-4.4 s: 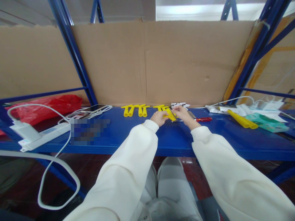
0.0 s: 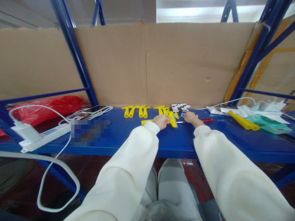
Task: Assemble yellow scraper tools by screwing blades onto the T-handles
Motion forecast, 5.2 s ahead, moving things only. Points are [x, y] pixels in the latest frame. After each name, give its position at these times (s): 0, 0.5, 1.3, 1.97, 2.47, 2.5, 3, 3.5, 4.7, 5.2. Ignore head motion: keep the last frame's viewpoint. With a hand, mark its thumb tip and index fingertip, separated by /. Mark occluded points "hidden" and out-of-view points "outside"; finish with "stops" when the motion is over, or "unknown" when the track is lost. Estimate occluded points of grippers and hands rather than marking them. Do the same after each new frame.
right hand: [185, 117]/[184, 117] [185, 117]/[183, 117] [185, 116]/[182, 116] [174, 113]/[173, 114] [173, 115]/[172, 116] [173, 115]/[172, 116] [173, 115]/[173, 116] [174, 115]/[173, 116] [173, 114]/[172, 107] [172, 118]/[170, 117]

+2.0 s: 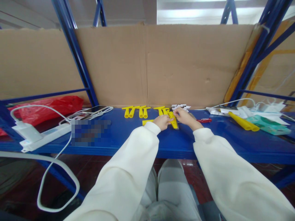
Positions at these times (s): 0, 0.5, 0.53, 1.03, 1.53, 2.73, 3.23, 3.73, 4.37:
left hand: [169, 123]/[174, 120] [169, 123]/[174, 120] [169, 123]/[174, 120] [169, 123]/[173, 121] [169, 124]/[173, 121] [169, 123]/[174, 121] [167, 120]/[171, 118] [167, 120]/[171, 114] [165, 120]/[169, 115]
right hand: [174, 113]/[173, 115] [173, 115]/[172, 116] [173, 115]/[172, 116] [173, 116]/[173, 117] [174, 115]/[173, 117] [173, 114]/[172, 107] [172, 119]/[169, 118] stops

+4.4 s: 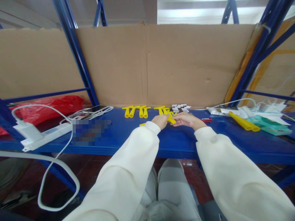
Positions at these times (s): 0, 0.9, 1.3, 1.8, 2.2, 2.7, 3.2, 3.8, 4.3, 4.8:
yellow T-handle scraper: [169, 119] [159, 110] [157, 120] stops
left hand: [165, 120]/[169, 115] [166, 107]/[163, 108] [166, 112]/[163, 111] [167, 116]/[164, 116] [167, 115]/[163, 116] [168, 114]/[163, 115] [167, 112]/[163, 113] unknown

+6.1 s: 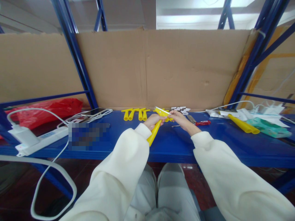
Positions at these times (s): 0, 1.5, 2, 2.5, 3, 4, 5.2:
yellow T-handle scraper: [158, 125] [150, 124] stops
red-handled screwdriver: [197, 124] [193, 124] [189, 114] [188, 114] [188, 114] [188, 115] [186, 117]
left hand: [169, 119]/[165, 118] [157, 116]/[155, 115] [160, 116]/[156, 115] [163, 117]/[158, 118] [163, 117]/[159, 118] [161, 120]/[158, 119] [161, 120]/[157, 119]
right hand: [166, 115]/[169, 115] [196, 123]/[194, 124] [192, 116]/[190, 114] [191, 114]/[190, 113] [191, 115]/[190, 113] [191, 116]/[189, 116] [189, 119]/[186, 119]

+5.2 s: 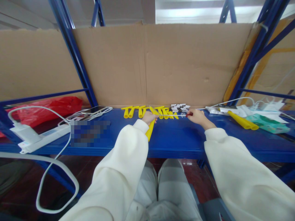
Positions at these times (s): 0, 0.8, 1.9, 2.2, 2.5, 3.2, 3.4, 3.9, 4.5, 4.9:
red-handled screwdriver: [186, 114] [186, 114] [180, 116] stops
left hand: [161, 117]/[157, 116] [161, 117]/[158, 117] [153, 119]/[153, 121] stops
right hand: [189, 116]/[186, 116] [189, 116]/[186, 116] [181, 118]/[181, 118] [181, 119]/[181, 117] stops

